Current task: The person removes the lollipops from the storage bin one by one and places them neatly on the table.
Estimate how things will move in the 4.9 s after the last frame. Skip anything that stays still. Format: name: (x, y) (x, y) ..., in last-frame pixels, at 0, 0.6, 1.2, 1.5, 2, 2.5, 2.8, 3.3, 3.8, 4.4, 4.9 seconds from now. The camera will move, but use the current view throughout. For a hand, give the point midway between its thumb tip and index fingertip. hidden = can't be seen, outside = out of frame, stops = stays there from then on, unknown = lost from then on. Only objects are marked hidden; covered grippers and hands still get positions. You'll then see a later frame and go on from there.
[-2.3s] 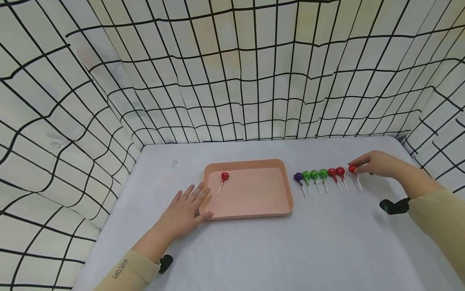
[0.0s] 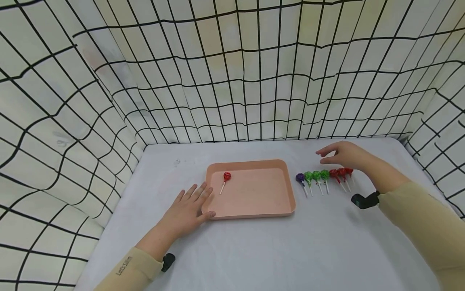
red lollipop: (227, 178) (227, 178) (227, 178) (227, 178) (227, 178) (227, 178) (227, 177) (229, 179) (235, 183) stops
right hand: (308, 159) (280, 160) (251, 162) (241, 169) (230, 174) (221, 177) (218, 177) (219, 179) (224, 179) stops

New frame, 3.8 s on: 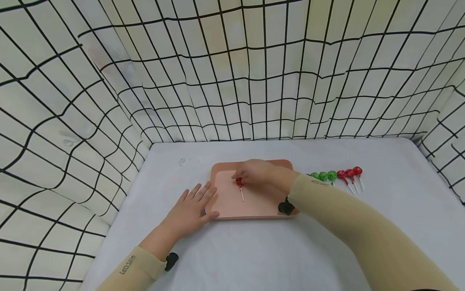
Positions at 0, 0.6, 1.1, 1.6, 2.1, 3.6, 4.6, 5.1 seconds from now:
red lollipop: (240, 183) (239, 184) (240, 183) (244, 183) (247, 176) (316, 164) (371, 167) (367, 170)
right hand: (228, 179) (228, 180) (227, 182) (231, 183) (235, 175) (303, 162) (356, 165) (353, 168)

